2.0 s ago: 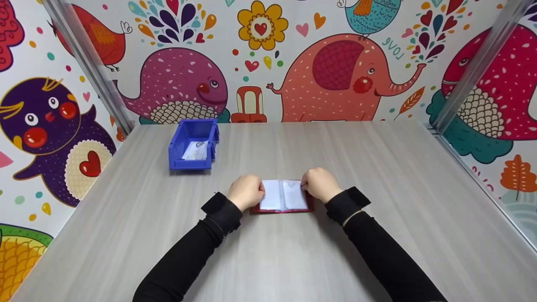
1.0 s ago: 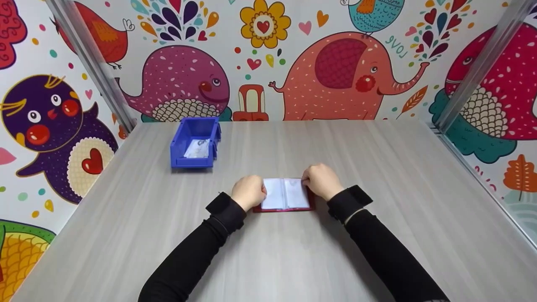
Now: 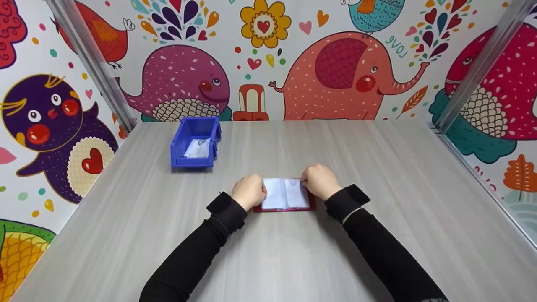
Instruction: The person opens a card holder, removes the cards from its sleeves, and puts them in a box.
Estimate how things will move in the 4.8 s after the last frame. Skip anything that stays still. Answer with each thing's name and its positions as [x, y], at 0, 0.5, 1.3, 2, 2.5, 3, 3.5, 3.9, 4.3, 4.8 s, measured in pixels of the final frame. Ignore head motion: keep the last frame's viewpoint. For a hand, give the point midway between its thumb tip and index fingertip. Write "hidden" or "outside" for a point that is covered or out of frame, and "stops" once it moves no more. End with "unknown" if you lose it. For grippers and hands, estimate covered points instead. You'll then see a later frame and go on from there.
left hand: [261, 199] [262, 199] [261, 199] [261, 199] [262, 199] [257, 196] [254, 197] [255, 190] [260, 189] [260, 193]
right hand: [303, 187] [303, 188] [300, 190] [291, 192] [286, 192] [282, 195] stops

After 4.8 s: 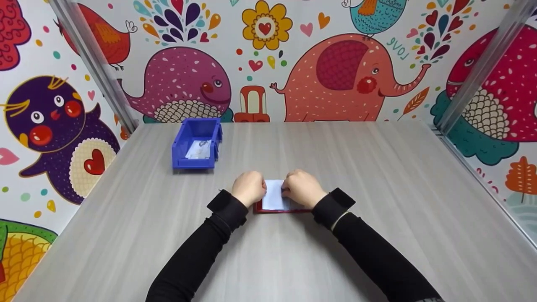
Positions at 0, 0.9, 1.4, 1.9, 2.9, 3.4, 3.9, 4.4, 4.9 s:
left hand: [261, 194] [261, 195] [260, 194] [260, 194] [261, 194] [261, 195] [260, 195] [270, 194] [278, 198]
right hand: [283, 197] [283, 197] [284, 195] [295, 186] [305, 188] stops

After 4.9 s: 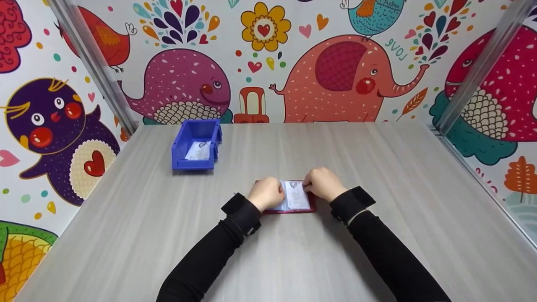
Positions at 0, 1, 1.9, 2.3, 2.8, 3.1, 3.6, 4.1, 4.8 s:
white printed card: [297, 195] [297, 195] [295, 195] [290, 194] [285, 192] [281, 191] [269, 173] [244, 149] [216, 134]
left hand: [277, 198] [285, 203] [285, 204] [276, 203] [270, 198] [266, 197] [251, 183] [228, 162] [203, 147]

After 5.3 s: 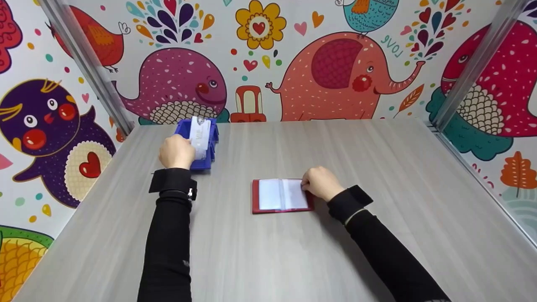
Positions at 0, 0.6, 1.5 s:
white printed card: [200, 133] [192, 137] [197, 150]

